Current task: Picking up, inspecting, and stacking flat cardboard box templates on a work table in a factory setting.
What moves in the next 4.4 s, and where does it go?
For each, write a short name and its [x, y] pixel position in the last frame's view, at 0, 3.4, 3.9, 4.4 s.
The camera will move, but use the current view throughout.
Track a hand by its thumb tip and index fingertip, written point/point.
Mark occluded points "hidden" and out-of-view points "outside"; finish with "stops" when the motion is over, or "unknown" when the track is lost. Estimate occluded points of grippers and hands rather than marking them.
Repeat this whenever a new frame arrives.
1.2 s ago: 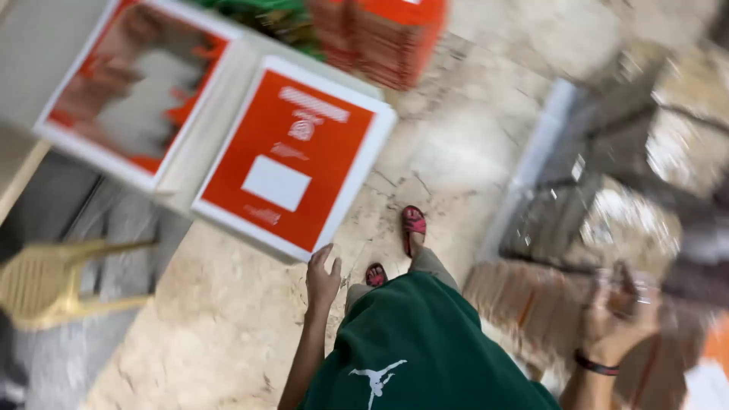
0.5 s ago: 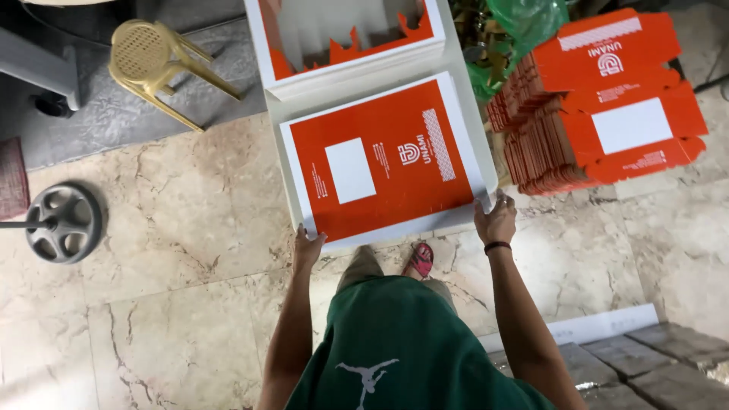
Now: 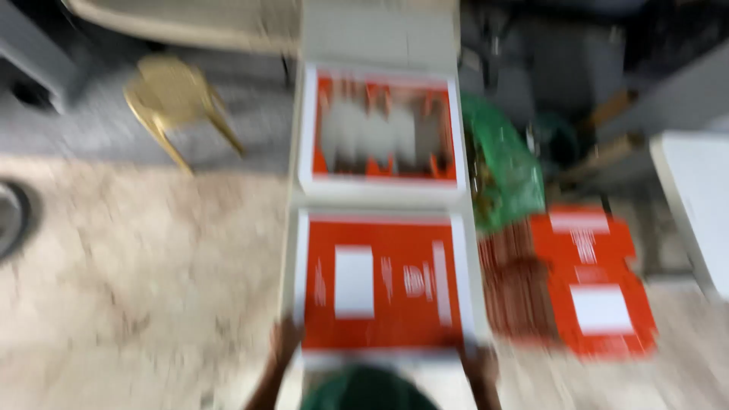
left hand: [302, 322]/[293, 312] [362, 226]/[364, 207] [370, 229]/[366, 206] [293, 299]/[291, 295]

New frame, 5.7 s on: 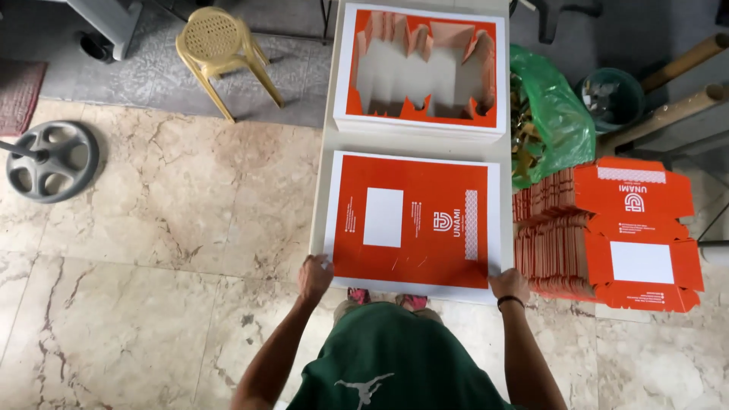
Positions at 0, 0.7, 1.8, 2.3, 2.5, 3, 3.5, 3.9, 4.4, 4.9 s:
left hand: [332, 264]/[328, 258] [328, 262]/[325, 256] [338, 268]/[333, 265] [327, 268]/[320, 261] [332, 260]/[324, 255] [331, 260]/[325, 252] [329, 259]/[322, 253] [329, 260]/[320, 254] [326, 261]/[319, 255] [339, 252]/[327, 242]

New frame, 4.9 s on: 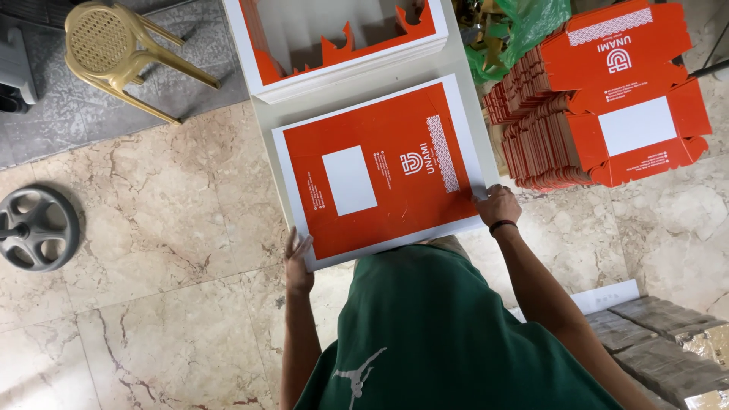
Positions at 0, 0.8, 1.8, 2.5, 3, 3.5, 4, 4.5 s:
orange printed cardboard sheets with white border: [380, 170] [381, 185] [381, 197] [378, 204] [384, 205] [378, 181] [366, 175] [379, 188]
left hand: [311, 234]/[298, 226] [305, 259]/[293, 249] [297, 177]/[271, 160] [384, 161]/[384, 133] [291, 176]/[289, 164] [397, 180]/[379, 159] [439, 197]/[434, 154] [422, 188]/[429, 142]
right hand: [473, 197]/[488, 194] [473, 224]/[477, 232] [470, 224]/[469, 226] [474, 236]/[464, 243] [466, 230]/[468, 239] [466, 210]/[474, 221] [468, 227]/[465, 229] [440, 109]/[446, 125]

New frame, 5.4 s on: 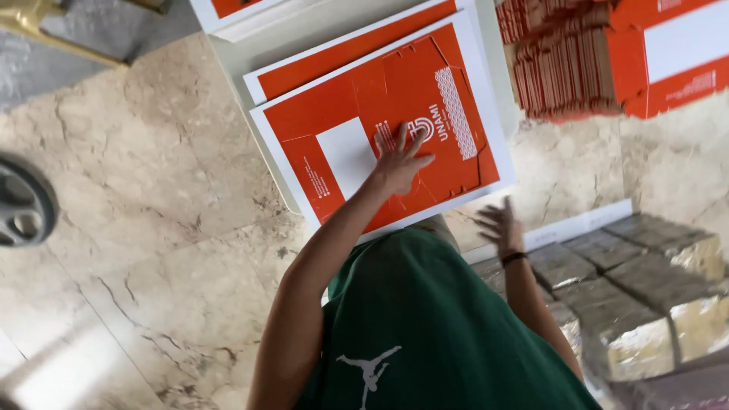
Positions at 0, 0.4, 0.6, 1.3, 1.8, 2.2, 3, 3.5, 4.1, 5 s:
orange printed cardboard sheets with white border: [382, 128] [396, 139] [403, 131] [406, 130] [418, 139] [407, 136] [414, 133] [411, 138] [422, 144] [377, 148]
orange die-cut box templates: hidden hidden hidden hidden [412, 138] [404, 137] [412, 134] [409, 138] [419, 146] [380, 154]
left hand: [402, 179]/[431, 152] [389, 208]/[437, 175] [400, 205]/[447, 171] [421, 187]/[447, 148] [414, 175]/[448, 145] [362, 220]/[381, 177] [368, 204]/[387, 166] [357, 200]/[370, 143] [339, 155]/[323, 131] [395, 230]/[406, 229]
right hand: [508, 192]/[488, 201] [431, 195]/[434, 197] [440, 189]/[437, 199] [437, 185]/[434, 187] [451, 201]/[446, 188] [386, 218]/[383, 235] [398, 226]/[397, 221] [363, 246]/[361, 223] [406, 225]/[419, 228] [468, 117]/[479, 102]

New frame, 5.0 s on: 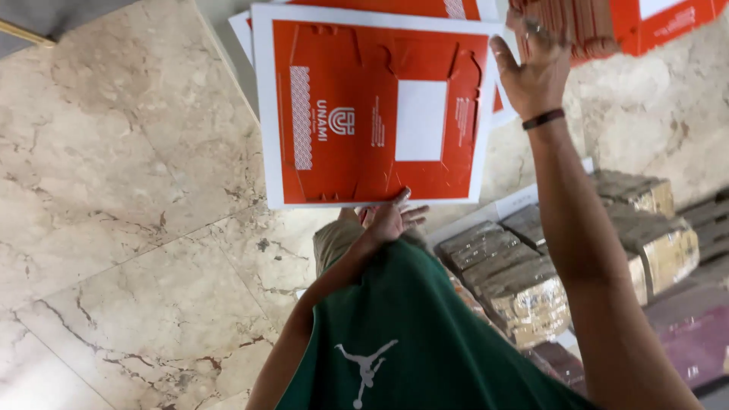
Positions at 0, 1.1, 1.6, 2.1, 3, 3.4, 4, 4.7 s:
orange printed cardboard sheets with white border: [376, 108] [379, 84] [383, 85] [387, 99] [396, 91] [395, 96] [398, 92] [401, 91]
orange die-cut box templates: [379, 114] [385, 90] [389, 90] [390, 102] [401, 96] stops
left hand: [404, 192]/[412, 194] [463, 120]/[475, 67] [451, 132]/[459, 93] [460, 148]/[476, 95] [443, 116]/[482, 100] [440, 126]/[461, 98] [414, 151]/[414, 88] [412, 145]/[418, 86]
right hand: [492, 48]/[504, 29] [476, 96]/[493, 116] [529, 110]/[510, 134] [472, 147]/[467, 162] [500, 111]/[487, 119] [508, 127]/[490, 152] [435, 143]/[428, 149] [435, 149]/[437, 168]

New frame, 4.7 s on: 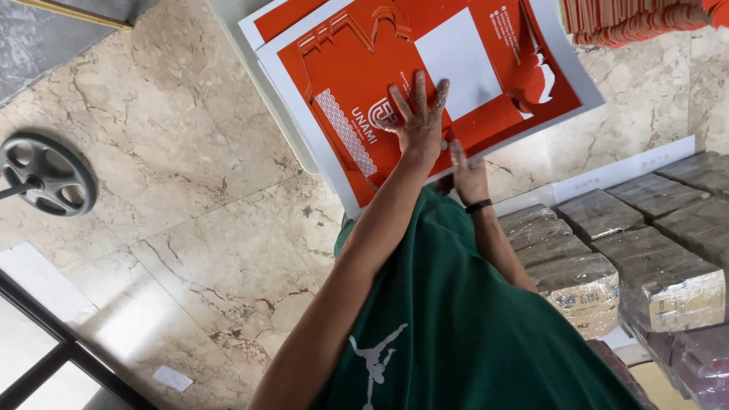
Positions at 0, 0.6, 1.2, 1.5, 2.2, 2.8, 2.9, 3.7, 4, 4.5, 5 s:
orange printed cardboard sheets with white border: [424, 85] [413, 95] [414, 83] [416, 83] [415, 85] [425, 87] [419, 72] [426, 87] outside outside outside
left hand: [436, 141]/[442, 80] [420, 129]/[408, 98] [318, 91]/[265, 88] [311, 73]/[266, 57] [326, 111]/[276, 116] [349, 171]/[320, 169] [346, 172]/[319, 169] [346, 177]/[315, 174] [291, 109]/[250, 105] outside outside
right hand: [457, 150]/[458, 168] [468, 175]/[468, 186] [530, 63]/[557, 41] [531, 63]/[553, 41] [529, 29]/[550, 30] [528, 28]/[553, 9] [521, 33]/[553, 12] [541, 29]/[563, 4] outside outside outside

